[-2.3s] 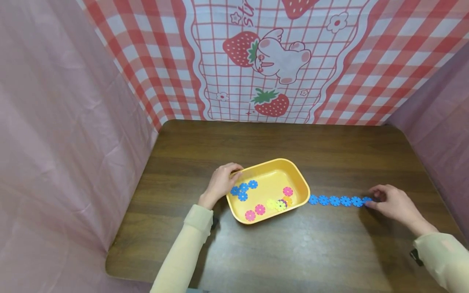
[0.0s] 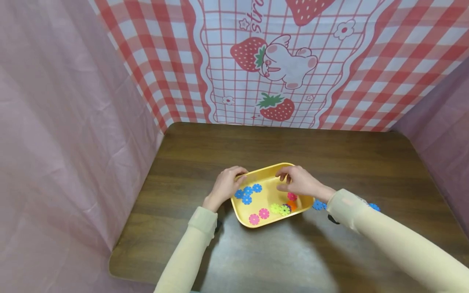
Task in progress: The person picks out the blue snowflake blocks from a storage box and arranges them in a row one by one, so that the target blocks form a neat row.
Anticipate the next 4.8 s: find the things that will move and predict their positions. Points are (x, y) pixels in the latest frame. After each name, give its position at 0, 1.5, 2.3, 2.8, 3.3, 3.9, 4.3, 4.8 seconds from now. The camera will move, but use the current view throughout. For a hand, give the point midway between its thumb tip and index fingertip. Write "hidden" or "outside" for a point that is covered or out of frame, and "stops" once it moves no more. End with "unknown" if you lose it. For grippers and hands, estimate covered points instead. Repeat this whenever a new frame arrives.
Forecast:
blue snowflake block: (257, 188) (258, 190) (260, 192) (265, 184) (277, 180) (295, 179) (306, 181) (323, 180)
right hand: (281, 183) (261, 191) (263, 192) (268, 185) (280, 182) (297, 182) (309, 184) (325, 183)

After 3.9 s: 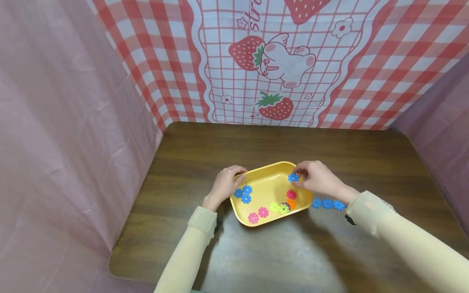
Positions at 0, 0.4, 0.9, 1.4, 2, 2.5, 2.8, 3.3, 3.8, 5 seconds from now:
blue snowflake block: (294, 177) (305, 180) (322, 179) (346, 182) (367, 187) (375, 193) (380, 197) (384, 203) (385, 205) (384, 207)
right hand: (296, 180) (307, 182) (324, 182) (347, 184) (368, 188) (377, 194) (381, 198) (384, 203) (385, 205) (386, 200)

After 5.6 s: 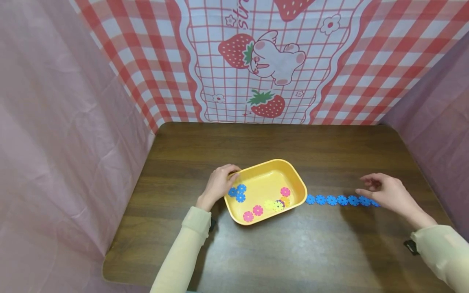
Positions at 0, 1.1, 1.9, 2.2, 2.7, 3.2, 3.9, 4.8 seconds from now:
right hand: (361, 185) (319, 179) (287, 183) (275, 185) (258, 189) (248, 195) (243, 199) (243, 199)

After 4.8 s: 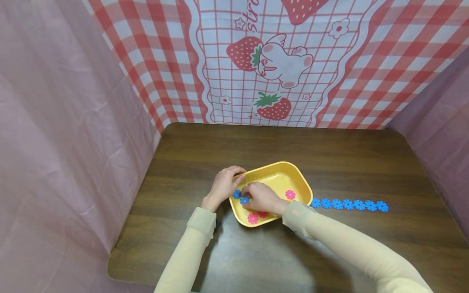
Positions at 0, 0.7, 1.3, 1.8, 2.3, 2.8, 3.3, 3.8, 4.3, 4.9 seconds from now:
blue snowflake block: (245, 201) (250, 196) (263, 187) (279, 180) (297, 177) (316, 177) (339, 177) (361, 180) (379, 184) (391, 194)
right hand: (248, 201) (252, 197) (264, 187) (281, 182) (299, 179) (318, 178) (339, 179) (360, 180) (378, 184) (391, 194)

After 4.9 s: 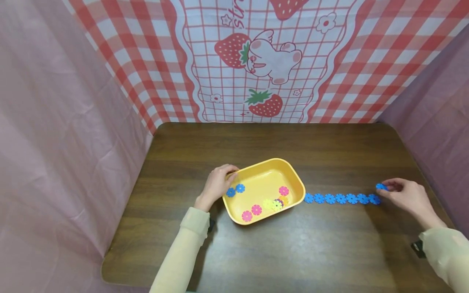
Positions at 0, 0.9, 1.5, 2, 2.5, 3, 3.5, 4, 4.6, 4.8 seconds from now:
blue snowflake block: (381, 187) (385, 196) (386, 199) stops
right hand: (382, 187) (386, 196) (386, 197) (387, 195) (372, 183) (352, 175) (331, 172) (313, 171) (288, 172) (280, 174)

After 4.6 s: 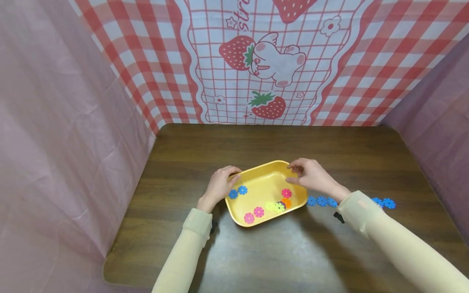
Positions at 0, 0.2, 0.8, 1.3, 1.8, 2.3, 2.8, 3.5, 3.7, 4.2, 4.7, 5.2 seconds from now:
blue snowflake block: (243, 190) (243, 190) (243, 190) (243, 190) (243, 191) (244, 192) (247, 190) (260, 181) (265, 180) (278, 177) (293, 175) (310, 175)
right hand: (291, 175) (283, 176) (261, 183) (250, 190) (246, 192) (247, 193) (250, 190) (263, 183) (268, 182) (280, 179) (296, 177) (312, 177)

